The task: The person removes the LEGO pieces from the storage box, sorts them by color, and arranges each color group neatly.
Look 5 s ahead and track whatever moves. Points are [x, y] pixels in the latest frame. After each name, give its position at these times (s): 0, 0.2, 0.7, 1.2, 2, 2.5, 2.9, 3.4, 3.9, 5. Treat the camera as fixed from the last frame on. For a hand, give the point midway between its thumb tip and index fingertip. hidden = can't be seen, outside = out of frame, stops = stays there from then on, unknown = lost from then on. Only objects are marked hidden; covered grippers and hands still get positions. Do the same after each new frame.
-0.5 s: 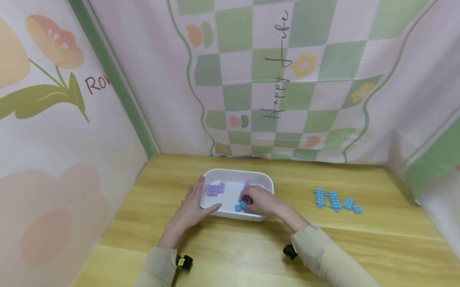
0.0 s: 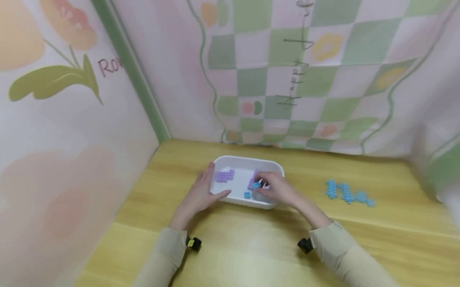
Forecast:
small blue square brick: [257, 185] [259, 184] [270, 183] [281, 183] [339, 187] [387, 201] [384, 203] stops
right hand: [264, 187] [267, 187] [277, 184] [289, 185] [346, 188] [394, 201] [391, 203] [389, 202] [338, 185] [255, 197]

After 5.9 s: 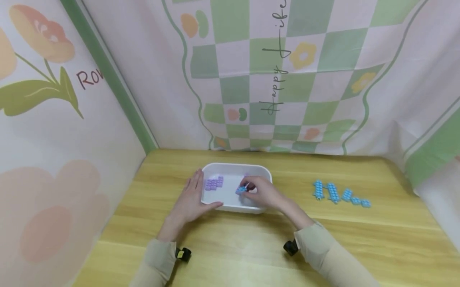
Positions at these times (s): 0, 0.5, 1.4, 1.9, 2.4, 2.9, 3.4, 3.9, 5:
small blue square brick: [241, 190] [266, 187] [348, 194] [375, 200] [381, 205] stops
right hand: [251, 192] [274, 189] [355, 193] [382, 200] [388, 204] [346, 181] [255, 177] [220, 185] [218, 191]

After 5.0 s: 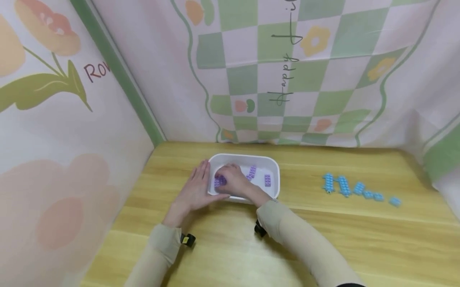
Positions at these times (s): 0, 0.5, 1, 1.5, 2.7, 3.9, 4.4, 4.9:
purple rectangular brick: [218, 182] [250, 173] [292, 192] [313, 205] stops
purple rectangular brick: [222, 179] [222, 179] [222, 179] [222, 179] [222, 179] [231, 177] [267, 179] [320, 203]
right hand: [226, 184] [258, 175] [302, 192] [321, 205] [241, 177] [240, 178] [276, 180] [328, 204]

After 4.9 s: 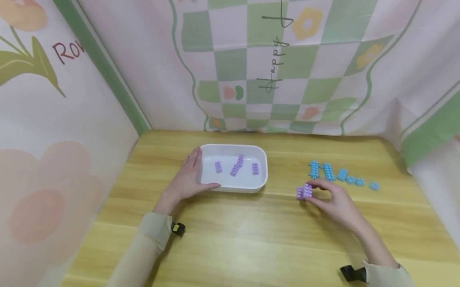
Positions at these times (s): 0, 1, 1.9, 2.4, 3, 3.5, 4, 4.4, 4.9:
purple rectangular brick: [218, 167] [218, 167] [218, 167] [218, 167] [223, 170] [225, 169] [239, 167] [262, 183] [307, 199]
right hand: [315, 191] [315, 195] [249, 163] [230, 165] [231, 171] [232, 171] [248, 167] [270, 185] [315, 199]

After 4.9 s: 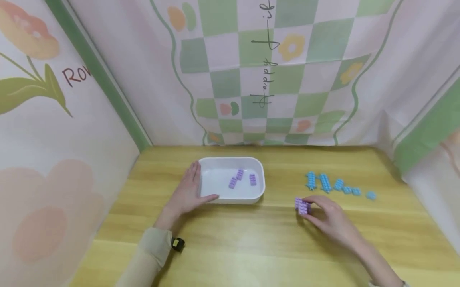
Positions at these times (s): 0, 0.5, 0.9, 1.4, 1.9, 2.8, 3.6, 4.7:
purple rectangular brick: [303, 208] [322, 210] stops
purple rectangular brick: [233, 183] [233, 183] [233, 183] [233, 183] [233, 183] [233, 182] [233, 180] [251, 174]
right hand: [311, 208] [330, 211] [329, 211] [329, 208] [304, 188] [241, 181] [243, 181] [259, 175]

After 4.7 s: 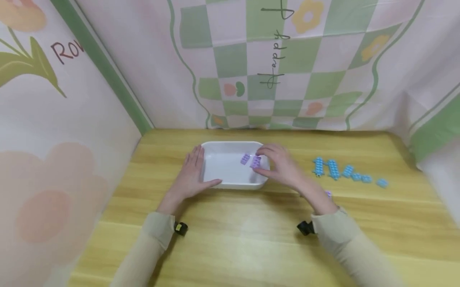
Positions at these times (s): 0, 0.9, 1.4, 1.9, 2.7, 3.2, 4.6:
purple rectangular brick: [256, 162] [337, 199] [339, 207] stops
right hand: [265, 163] [346, 201] [347, 208] [344, 203] [265, 160] [253, 161] [250, 158]

